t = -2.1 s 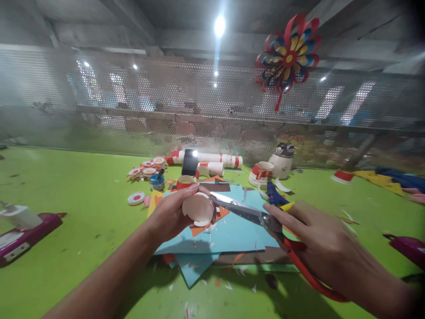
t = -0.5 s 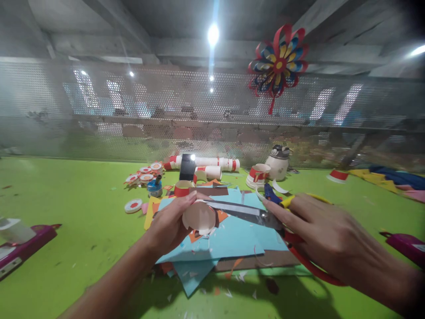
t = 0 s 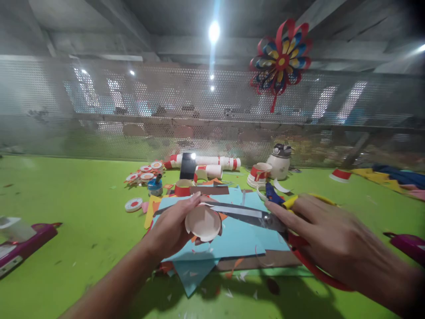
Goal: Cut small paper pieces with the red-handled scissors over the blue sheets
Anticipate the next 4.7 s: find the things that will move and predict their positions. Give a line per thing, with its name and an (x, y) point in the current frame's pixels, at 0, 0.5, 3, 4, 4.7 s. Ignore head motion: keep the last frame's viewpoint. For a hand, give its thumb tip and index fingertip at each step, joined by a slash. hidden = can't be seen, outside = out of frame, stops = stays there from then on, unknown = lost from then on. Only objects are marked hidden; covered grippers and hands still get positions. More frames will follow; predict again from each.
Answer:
red-handled scissors: (274, 222) (266, 232) (303, 275) (290, 288) (292, 288)
round white paper cup base: (203, 222) (206, 222) (216, 204) (211, 208) (215, 211)
left hand: (201, 196)/(216, 211) (207, 195)/(215, 216) (212, 205)/(222, 197) (218, 217)/(222, 197) (218, 220)/(223, 201)
right hand: (291, 223)/(267, 207) (276, 238)/(259, 225) (315, 299)/(286, 285) (281, 297)/(269, 296) (279, 291)/(271, 292)

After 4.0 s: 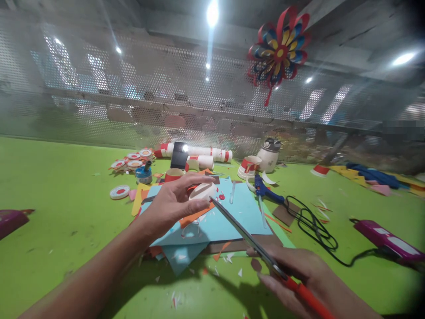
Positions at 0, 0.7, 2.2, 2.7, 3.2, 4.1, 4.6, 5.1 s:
red-handled scissors: (272, 264) (274, 265) (275, 250) (275, 251) (279, 254) (277, 256) (276, 254) hidden
left hand: (209, 201)/(214, 183) (210, 204)/(215, 187) (209, 204)/(216, 180) (213, 212)/(218, 183) (215, 216)/(220, 185) (214, 213)/(220, 187) stops
right hand: (263, 273)/(253, 273) (263, 267)/(255, 269) (271, 260)/(268, 268) (274, 260)/(261, 254) (274, 265)/(257, 247) (277, 271)/(255, 247) (288, 272)/(262, 248) unknown

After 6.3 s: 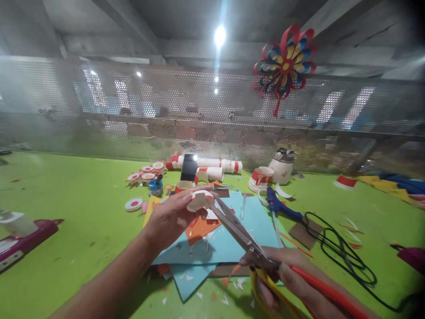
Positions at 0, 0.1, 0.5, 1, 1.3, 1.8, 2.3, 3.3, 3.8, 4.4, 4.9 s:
red-handled scissors: (258, 255) (258, 254) (257, 260) (258, 260) (258, 260) (258, 261) (258, 260) (257, 263) (257, 264) (257, 264) (261, 261)
left hand: (192, 194)/(210, 188) (194, 196)/(212, 190) (198, 201)/(215, 192) (200, 202)/(216, 195) (199, 201)/(215, 194) (198, 203)/(215, 196) (199, 203)/(213, 194) (199, 204)/(212, 195) (199, 203)/(212, 195) (200, 204)/(214, 196) (202, 206)/(216, 197)
right hand: (277, 263)/(247, 279) (273, 262)/(245, 279) (269, 262)/(251, 291) (266, 262)/(246, 283) (267, 262)/(258, 304) (266, 266)/(256, 300) (264, 268)/(247, 294) (270, 277)/(245, 274) unknown

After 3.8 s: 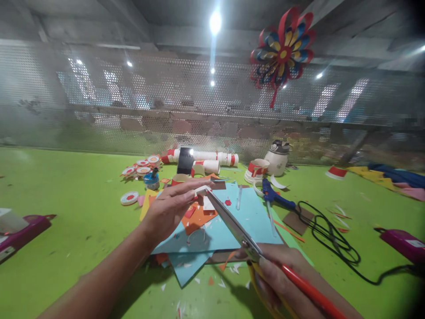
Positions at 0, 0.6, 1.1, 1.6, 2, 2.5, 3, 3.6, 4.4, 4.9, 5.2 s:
red-handled scissors: (251, 248) (252, 249) (255, 246) (259, 261) (250, 263) (264, 257) (267, 263) (260, 262) stops
round white paper cup base: (203, 191) (203, 191) (204, 192) (202, 189) (203, 194) (210, 198) (205, 192) (209, 194) stops
left hand: (195, 194)/(208, 185) (196, 194)/(210, 186) (198, 196)/(211, 187) (202, 202)/(206, 176) (210, 210)/(210, 182) (216, 213)/(216, 182) (212, 208)/(209, 176) (214, 210)/(213, 178) stops

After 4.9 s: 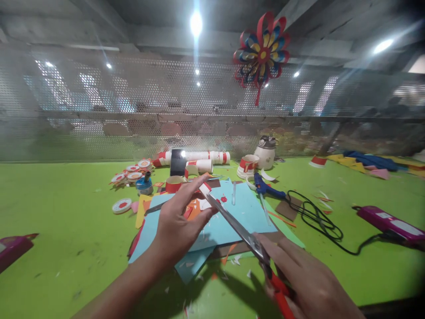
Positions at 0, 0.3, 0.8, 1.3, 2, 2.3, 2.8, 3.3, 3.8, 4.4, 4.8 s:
red-handled scissors: (259, 252) (260, 252) (260, 252) (259, 252) (260, 254) (259, 254) (263, 252) (260, 239) (235, 232) (238, 228) (244, 228)
round white paper cup base: (206, 192) (206, 193) (205, 192) (203, 192) (206, 194) (206, 194) (206, 196) (199, 190) (191, 184) (190, 186) (194, 189)
left hand: (212, 209)/(206, 176) (212, 209)/(206, 177) (212, 207)/(205, 176) (211, 206)/(204, 177) (211, 209)/(207, 178) (211, 209)/(207, 179) (212, 208)/(207, 180) (207, 197)/(203, 178) (186, 183)/(191, 169) (182, 181)/(195, 172) (189, 182)/(202, 185)
right hand: (270, 270)/(253, 239) (272, 272)/(255, 239) (271, 271)/(253, 240) (267, 270)/(250, 240) (274, 273)/(248, 245) (270, 273)/(249, 244) (278, 277)/(254, 253) (270, 248)/(255, 234) (246, 236)/(236, 230) (244, 239)/(236, 224) (249, 232)/(239, 219)

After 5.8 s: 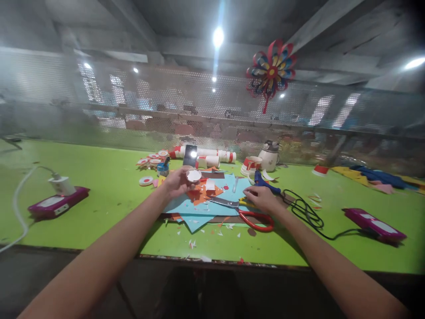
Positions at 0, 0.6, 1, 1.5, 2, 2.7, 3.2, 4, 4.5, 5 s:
round white paper cup base: (194, 176) (182, 174) (177, 186) (172, 192) (172, 192) (172, 192) (172, 192) (172, 192) (172, 192) hidden
red paper strip with yellow label: hidden (196, 181) (196, 181) (196, 181) (196, 181) (198, 181) (218, 187) (218, 181) (213, 173) (209, 167)
left hand: (192, 171)/(196, 170) (183, 167)/(187, 168) (186, 183)/(183, 184) (179, 185)/(177, 182) (174, 175)/(172, 181) (192, 174)/(194, 176) (208, 172)/(217, 183) (221, 180)/(220, 178) (212, 175)/(214, 172) (206, 168)/(206, 165)
right hand: (243, 194)/(241, 190) (235, 178)/(234, 174) (229, 186)/(229, 181) unknown

